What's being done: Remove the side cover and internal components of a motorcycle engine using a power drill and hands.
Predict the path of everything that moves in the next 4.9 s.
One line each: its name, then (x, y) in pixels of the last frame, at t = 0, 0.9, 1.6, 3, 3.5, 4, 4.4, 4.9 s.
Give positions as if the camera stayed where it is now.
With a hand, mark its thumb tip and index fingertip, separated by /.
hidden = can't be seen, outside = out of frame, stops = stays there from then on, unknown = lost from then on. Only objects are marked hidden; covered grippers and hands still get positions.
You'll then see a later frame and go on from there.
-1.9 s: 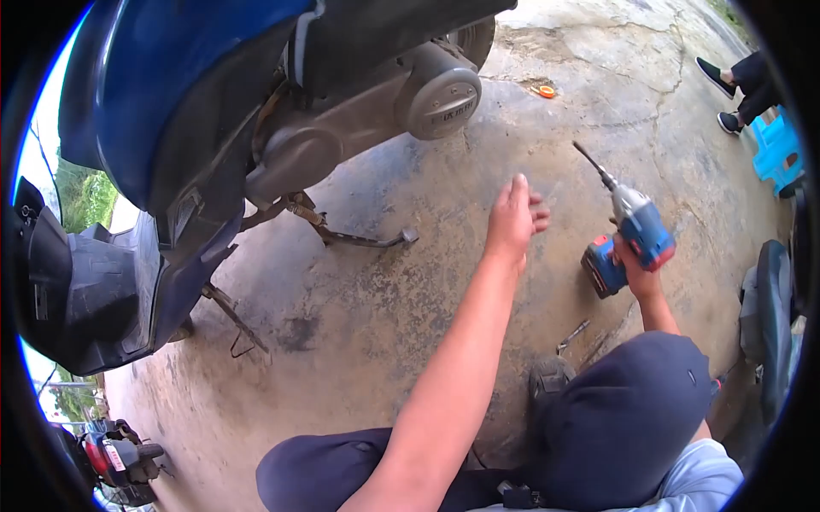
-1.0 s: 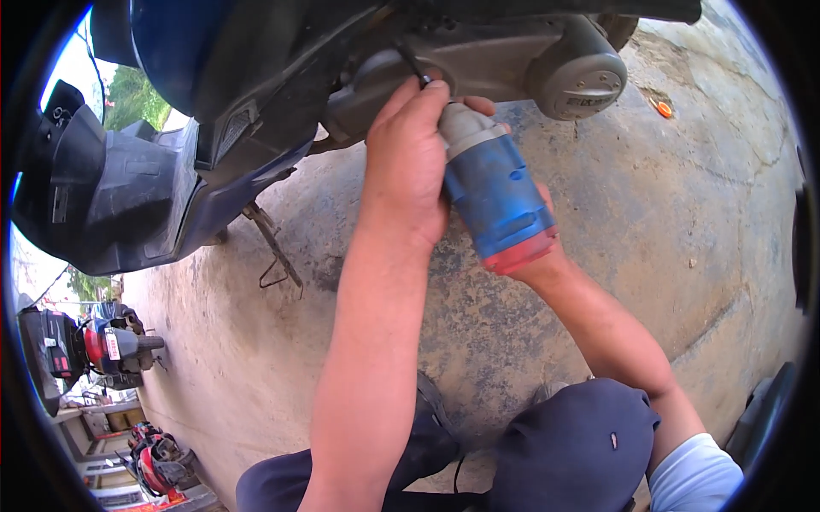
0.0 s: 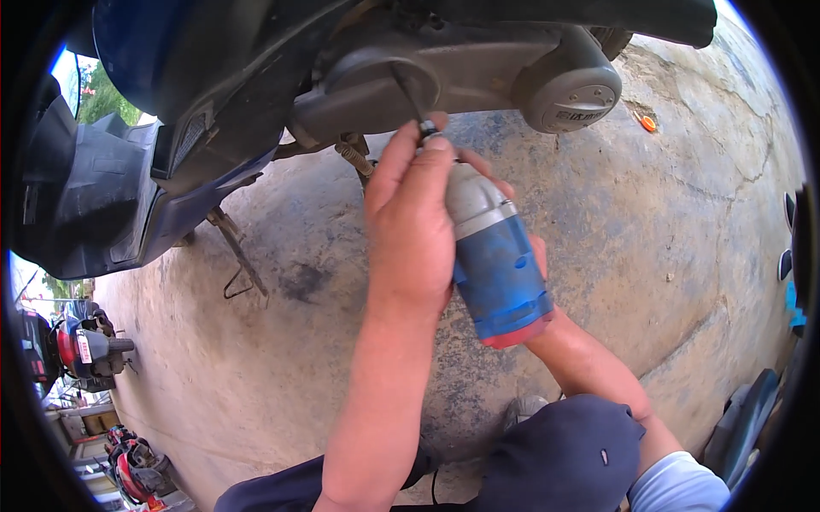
blue cordless impact drill: (493, 260) (349, 237) (352, 235) (436, 287) (614, 216) (543, 242) (545, 237) (495, 247)
left hand: (432, 142)/(450, 123) (318, 124)/(362, 114) (314, 126)/(342, 133) (344, 195)/(364, 171) (370, 235)/(377, 196) (405, 191)/(412, 154) (438, 183)/(440, 153) (442, 163)/(450, 149)
right hand: (447, 254)/(459, 209) (356, 255)/(378, 201) (362, 245)/(379, 196) (423, 280)/(429, 240) unknown

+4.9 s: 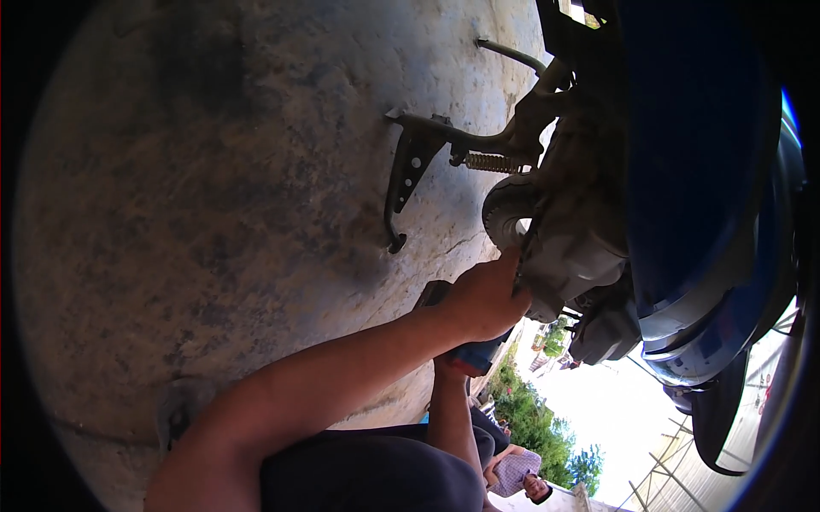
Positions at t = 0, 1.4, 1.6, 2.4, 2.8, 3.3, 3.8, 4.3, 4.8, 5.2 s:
blue cordless impact drill: (477, 348) (477, 358) (479, 357) (439, 380) (438, 389) (459, 336) (483, 336) (478, 332) (473, 336) (441, 369)
left hand: (526, 292)/(511, 262) (516, 311)/(505, 280) (517, 291)/(507, 282) (378, 231)/(384, 222) (227, 94)/(238, 87) (464, 248)/(461, 238) (532, 247)/(527, 261) (531, 250)/(524, 263) (548, 221)/(547, 210) (492, 225)/(481, 220)

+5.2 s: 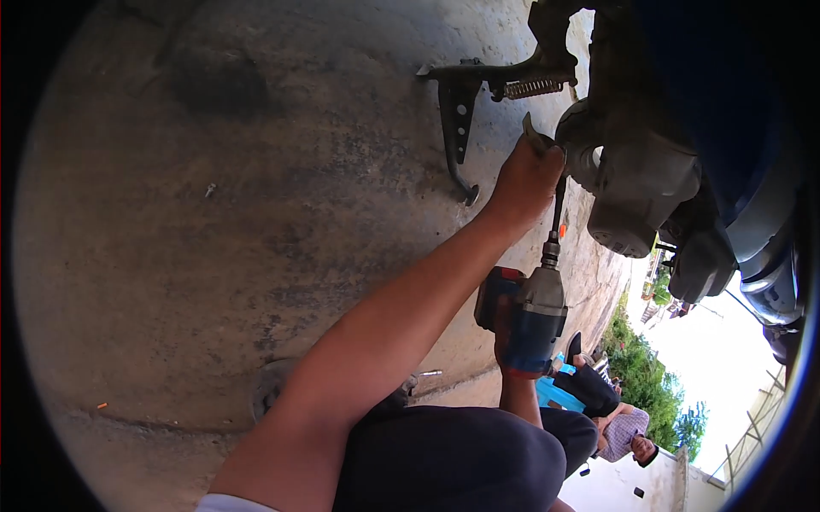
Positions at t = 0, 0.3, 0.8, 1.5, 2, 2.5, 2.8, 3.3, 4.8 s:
blue cordless impact drill: (534, 323) (529, 358) (489, 376) (553, 307) (546, 284) (564, 284) (565, 288) (558, 286) (518, 393)
flat metal bracket: (532, 131) (415, 181) (360, 226) (217, 183) (209, 190) stops
left hand: (556, 158)/(546, 156) (436, 206)/(420, 185) (336, 231)/(321, 209) (209, 210)/(182, 167) (576, 206)/(566, 201) (586, 208)/(593, 198) (589, 209)/(593, 196) (596, 200)/(600, 189) (245, 252)/(230, 242)
right hand: (498, 299)/(518, 279) (462, 353)/(467, 321) (411, 389)/(419, 363) (509, 293)/(525, 280) (536, 291)/(549, 279) (563, 278)/(553, 277) (573, 285)/(567, 263) (539, 264)/(561, 250) (483, 373)/(498, 353)

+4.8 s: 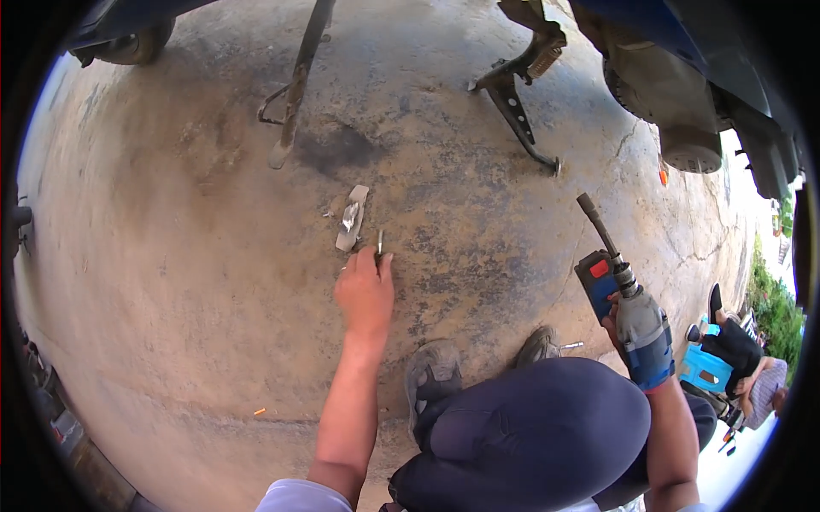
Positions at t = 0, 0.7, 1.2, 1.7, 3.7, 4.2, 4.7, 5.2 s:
blue cordless impact drill: (642, 339) (711, 321) (663, 279) (620, 228) (637, 206) (688, 206) stops
left hand: (387, 258)/(374, 253) (670, 224)/(669, 210) (677, 223)/(655, 219) (645, 174)/(638, 180) (665, 177)/(655, 162) (710, 173)/(698, 171) (706, 169)/(693, 171) (709, 165)/(693, 164)
right hand: (608, 325)/(617, 301) (692, 310)/(704, 289) (665, 277)/(657, 262) (636, 227)/(629, 228) (642, 214)/(634, 196) (687, 217)/(684, 201) (683, 218)/(684, 200) (689, 217)/(691, 197)

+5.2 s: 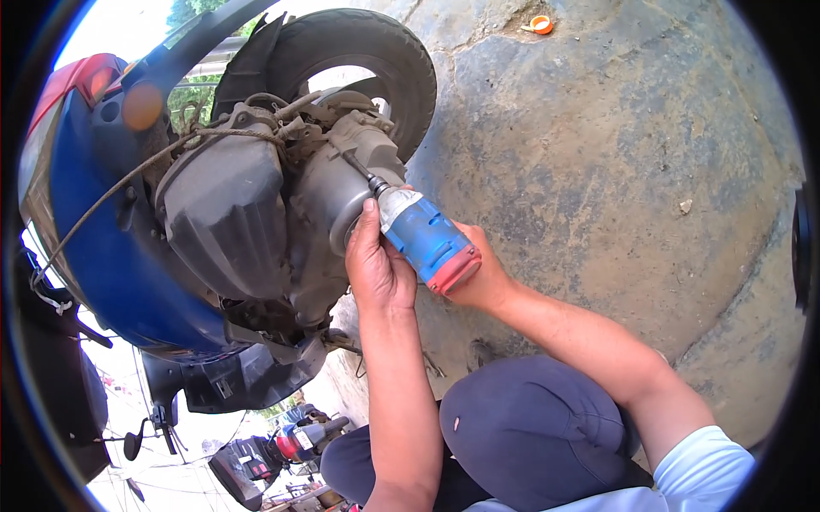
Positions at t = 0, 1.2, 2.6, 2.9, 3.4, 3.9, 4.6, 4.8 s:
blue cordless impact drill: (427, 238) (419, 244) (380, 310) (365, 304) (355, 310) (357, 314) (364, 309) (372, 315)
left hand: (362, 204)/(389, 191) (362, 202)/(386, 195) (324, 271)/(344, 257) (314, 264)/(339, 252) (312, 266)/(343, 257) (316, 276)/(335, 261) (321, 273)/(339, 257) (324, 283)/(338, 262)
right hand: (416, 274)/(414, 229) (413, 273)/(414, 240) (395, 316)/(397, 283) (380, 314)/(387, 279) (377, 320)/(380, 284) (384, 318)/(383, 284) (389, 317)/(390, 281) (395, 323)/(395, 285)

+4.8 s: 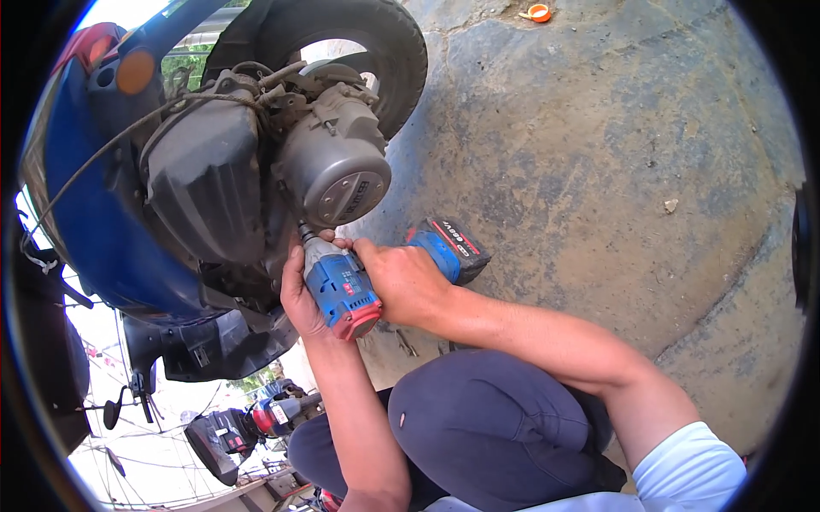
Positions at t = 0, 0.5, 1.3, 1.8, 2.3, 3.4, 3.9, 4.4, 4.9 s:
blue cordless impact drill: (340, 285) (519, 247) (667, 172) (624, 261) (626, 284) (623, 307) (532, 282) (533, 273) (580, 267)
left hand: (294, 250)/(309, 230) (422, 219)/(419, 164) (490, 225)/(498, 194) (482, 259)/(462, 194) (476, 258)/(461, 193) (360, 166)/(360, 153) (364, 168)/(371, 165) (385, 137)/(383, 129) (403, 147)/(397, 132)
right hand: (363, 295)/(366, 257) (507, 245)/(502, 209) (621, 163)/(617, 124) (670, 246)/(650, 221) (685, 270)/(670, 246) (609, 304)/(603, 254) (531, 290)/(525, 249) (532, 280)/(528, 243) (551, 282)/(552, 249)

